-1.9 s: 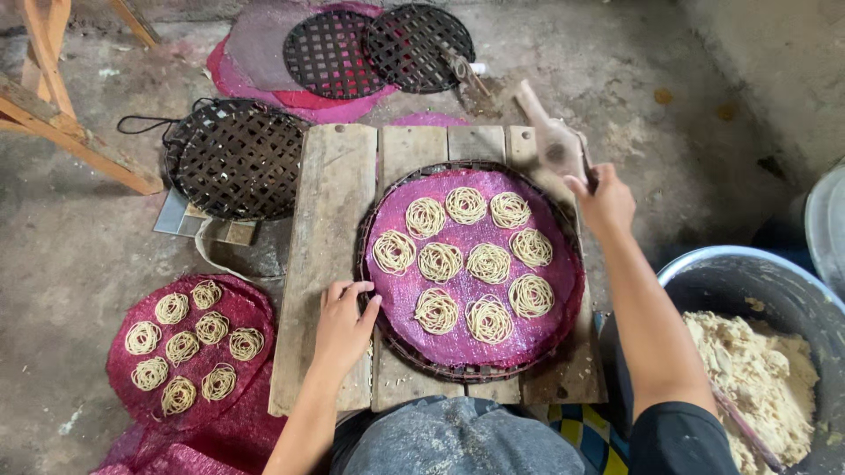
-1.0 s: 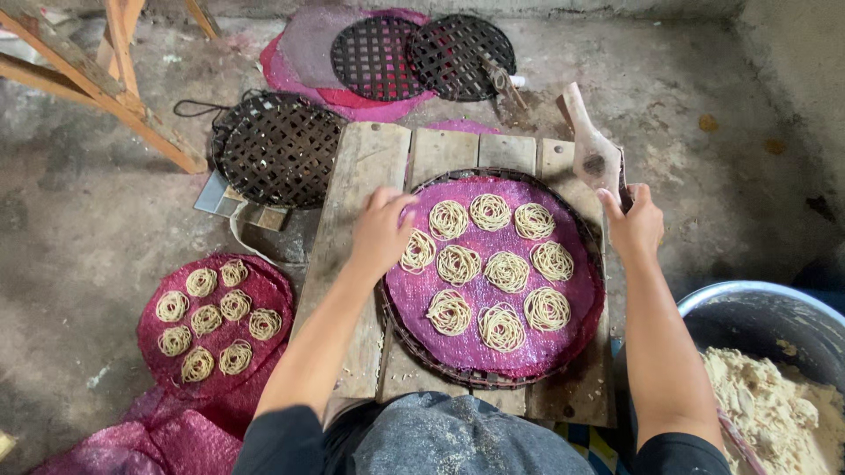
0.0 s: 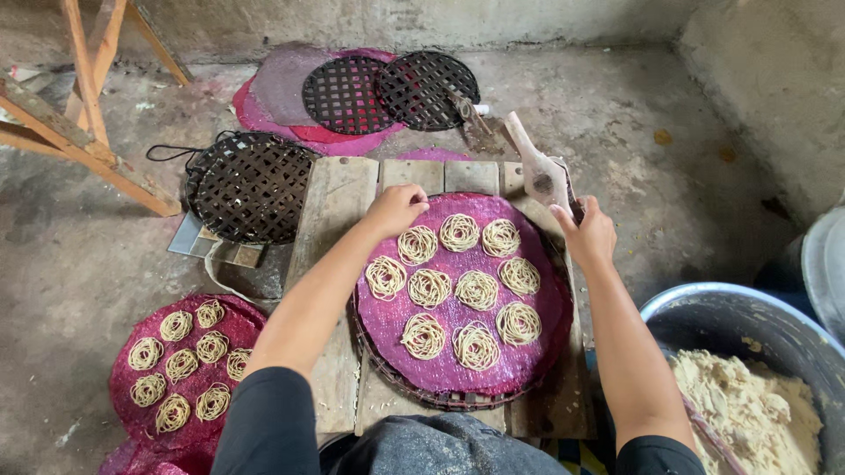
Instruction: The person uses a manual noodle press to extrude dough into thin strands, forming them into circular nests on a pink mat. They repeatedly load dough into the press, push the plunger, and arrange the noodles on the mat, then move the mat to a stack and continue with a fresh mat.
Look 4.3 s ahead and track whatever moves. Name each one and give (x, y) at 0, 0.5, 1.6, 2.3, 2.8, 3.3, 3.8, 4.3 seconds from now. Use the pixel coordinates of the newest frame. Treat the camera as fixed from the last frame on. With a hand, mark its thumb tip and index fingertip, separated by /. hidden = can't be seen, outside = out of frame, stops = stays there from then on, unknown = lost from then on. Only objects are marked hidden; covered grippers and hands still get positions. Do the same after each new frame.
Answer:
wooden noodle press: (545, 179) (515, 202) stops
purple-pink mat with eleven noodle nests: (462, 293) (438, 281) (444, 283) (457, 284) (459, 290) (209, 256) (160, 321) (197, 317)
left hand: (434, 205)/(430, 199) (381, 212)/(379, 207) (395, 210)/(393, 206) (406, 210)/(403, 203) (361, 206)/(365, 205) (99, 238)/(98, 229) (78, 330)/(78, 326) (76, 322)/(64, 316)
right hand: (549, 205)/(577, 200) (522, 229)/(546, 204) (541, 300)/(553, 292) (548, 309)/(556, 312) (595, 301)/(588, 296) (321, 229)/(324, 220) (211, 275)/(218, 265) (254, 254)/(237, 232)

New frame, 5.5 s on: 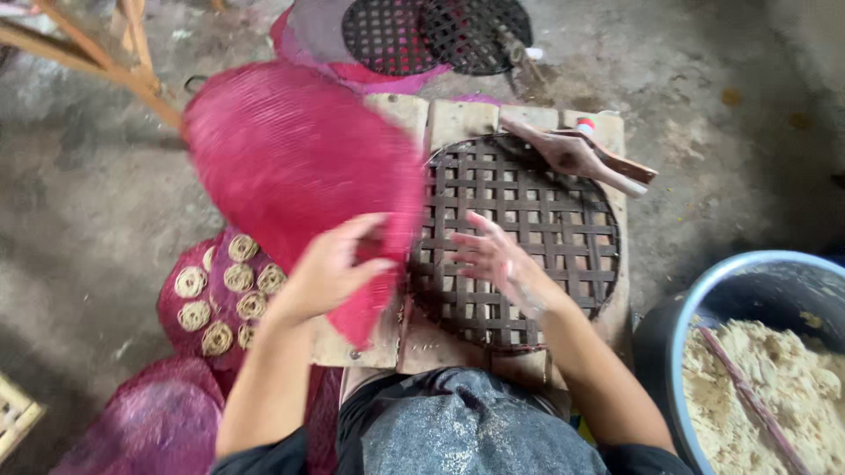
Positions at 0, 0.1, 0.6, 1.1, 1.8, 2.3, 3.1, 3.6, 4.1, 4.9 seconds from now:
wooden noodle press: (573, 154) (573, 154) (573, 154) (571, 149) (692, 176) (688, 179) (473, 240) (456, 241) (467, 238) (511, 184)
crimson round mat: (306, 185) (385, 177) (493, 249) (493, 246) (465, 210) (479, 206) stops
dark woven bamboo tray: (512, 243) (512, 243) (512, 243) (507, 244) (477, 215) stops
left hand: (384, 264)/(384, 216) (458, 268)/(474, 225) (471, 274)/(472, 234) (408, 220)/(388, 185) (509, 307)/(532, 258) (558, 301)/(560, 255) (381, 163)/(399, 168) (366, 184)/(380, 205) (378, 185)/(388, 206) (473, 231)/(445, 179)
right hand: (509, 262)/(469, 215) (537, 248)/(489, 210) (570, 247)/(590, 225) (593, 175)/(609, 144) (661, 240)/(664, 219) (665, 238)/(658, 230) (513, 243)/(514, 288) (483, 240)/(503, 270) (496, 236)/(514, 260) (539, 224)/(525, 242)

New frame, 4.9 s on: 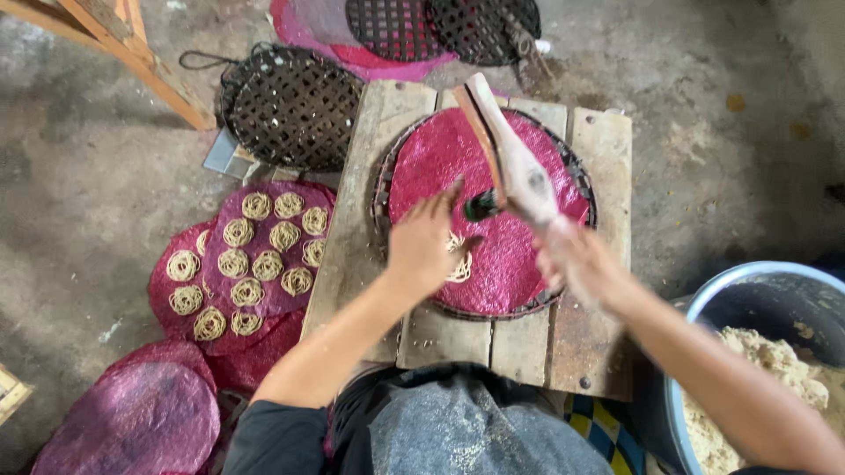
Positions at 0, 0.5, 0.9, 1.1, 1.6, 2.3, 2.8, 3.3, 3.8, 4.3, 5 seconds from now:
wooden noodle press: (520, 182) (479, 311) (460, 368) (426, 293) (460, 254) (353, 242) (373, 224) (587, 224) (680, 259) (773, 318) (760, 280)
wooden dough stick: (760, 421) (760, 421) (760, 421) (760, 421) (760, 421) (760, 421) (760, 421) (760, 421) (738, 376) (731, 369) (752, 419)
small loose noodle nest: (454, 260) (454, 260) (454, 260) (454, 260) (454, 260) (441, 262) (462, 266) (611, 222) hidden hidden hidden
left hand: (483, 230)/(457, 175) (515, 345)/(518, 334) (443, 376)/(474, 346) (393, 289)/(407, 267) (444, 309)/(459, 291) (375, 275)/(371, 255) (399, 246)/(399, 223) (588, 251)/(602, 200) (672, 295)/(685, 275) (787, 342)/(802, 305) (770, 307)/(779, 270)
right hand: (550, 225)/(533, 242) (525, 346)/(527, 284) (528, 384)/(528, 363) (577, 376)/(573, 350) (551, 245)/(550, 209) (432, 284)/(442, 246) (462, 274)/(459, 250) (624, 248)/(624, 222) (764, 420)/(771, 413) (744, 400)/(752, 394) (764, 444)/(749, 430)

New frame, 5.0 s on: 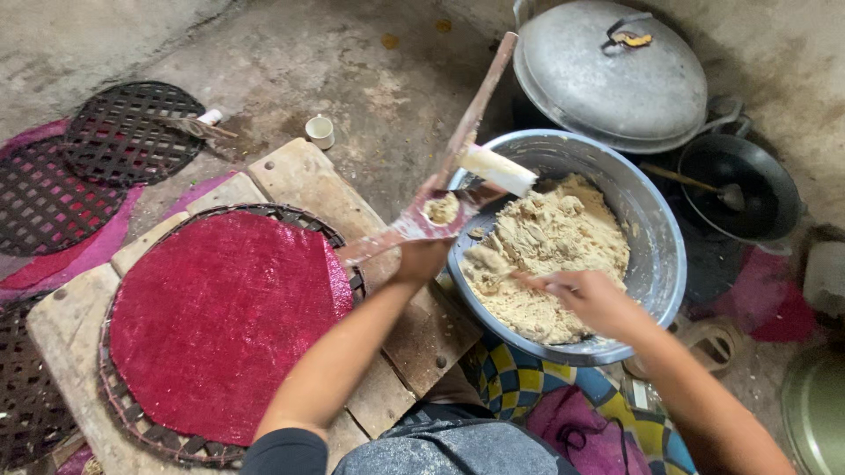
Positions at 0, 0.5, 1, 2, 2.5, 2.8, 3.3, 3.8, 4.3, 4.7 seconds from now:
wooden noodle press: (444, 203) (329, 289) (225, 340) (234, 333) (252, 312) (309, 350) outside (234, 367) (195, 392) (185, 390)
wooden dough stick: (535, 282) (373, 278) (222, 358) (269, 341) (271, 401) (272, 458) stops
left hand: (464, 215)/(446, 186) (331, 311)/(319, 277) (253, 354)/(222, 330) (243, 346)/(199, 313) (276, 339)/(279, 327) (333, 401)/(344, 362) (278, 456)/(263, 431) outside/(83, 406) outside/(28, 443) (28, 442)/(52, 432)
right hand: (551, 293)/(542, 287) (394, 271)/(388, 261) (269, 353)/(215, 337) (267, 347)/(248, 333) (409, 280)/(406, 184) (332, 293)/(305, 209) outside (267, 339)/(284, 376) (244, 351)/(315, 360) (216, 361)/(302, 353)

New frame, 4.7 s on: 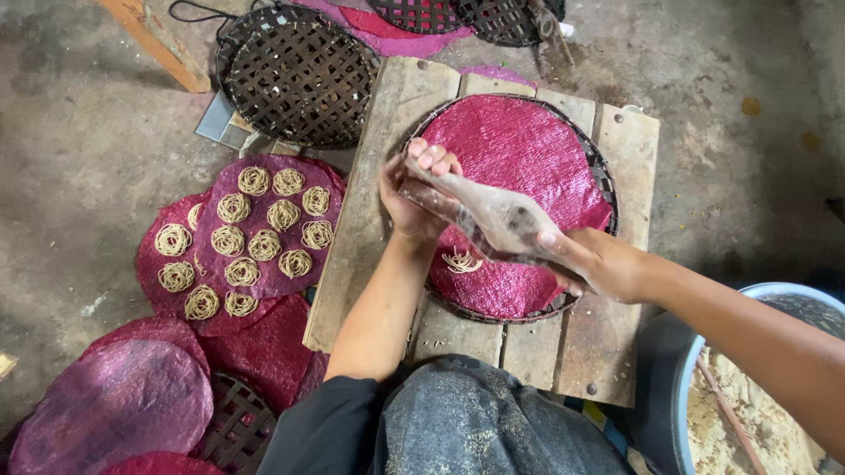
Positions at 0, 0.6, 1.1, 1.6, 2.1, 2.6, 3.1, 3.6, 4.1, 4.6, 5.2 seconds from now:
wooden noodle press: (499, 224) (503, 205) (510, 205) (491, 202) (470, 174) (477, 162) (484, 150) (497, 135) (467, 113) (476, 112) (501, 92)
left hand: (393, 150)/(412, 160) (386, 131)/(420, 133) (461, 198)/(466, 191) (358, 112)/(425, 108) (359, 111)/(391, 126) (367, 100)/(397, 113) (413, 130)/(450, 164) (419, 108)/(436, 93) (362, 36)/(393, 60) (373, 39)/(399, 58) (440, 54)/(461, 112)
right hand: (545, 233)/(576, 287) (547, 216)/(566, 266) (546, 225)/(541, 230) (543, 206)/(529, 258) (507, 179)/(538, 223) (515, 163)/(542, 208) (524, 159)/(535, 195) (536, 147)/(538, 192) (503, 118)/(514, 158) (509, 113)/(530, 162) (539, 102)/(545, 135)

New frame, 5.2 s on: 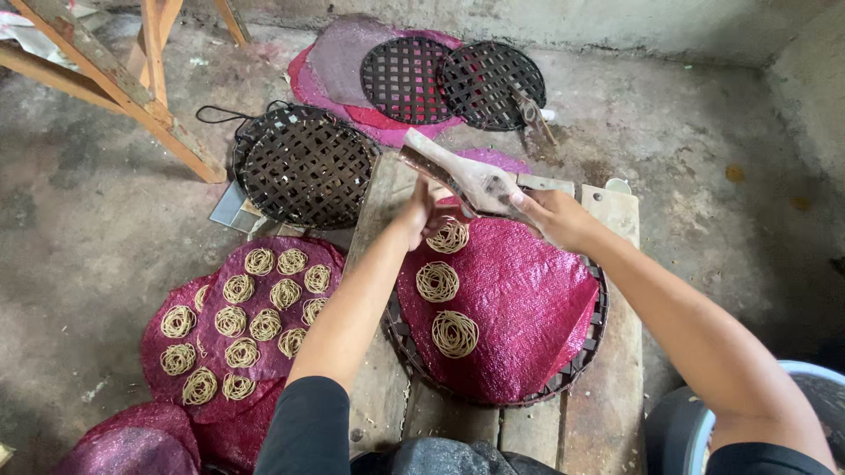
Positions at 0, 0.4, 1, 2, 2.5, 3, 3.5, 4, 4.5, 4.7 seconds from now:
wooden noodle press: (481, 187) (509, 176) (559, 244) outside (567, 390) (629, 346) (717, 414) (767, 426) (783, 434) (773, 433)
wooden dough stick: outside outside outside outside outside outside outside outside (713, 467) (695, 462)
left hand: (424, 158)/(446, 204) (443, 206)/(435, 211) (430, 245)/(438, 239) outside (521, 411)/(541, 423) (632, 379)/(638, 352) (724, 443)/(736, 392) (769, 468)/(794, 459) (798, 474)/(803, 434) (789, 470)/(798, 438)
right hand: (514, 197)/(525, 223) (540, 197)/(528, 204) (599, 288)/(562, 291) outside (747, 431)/(743, 417) (752, 440)/(789, 427) outside outside outside outside

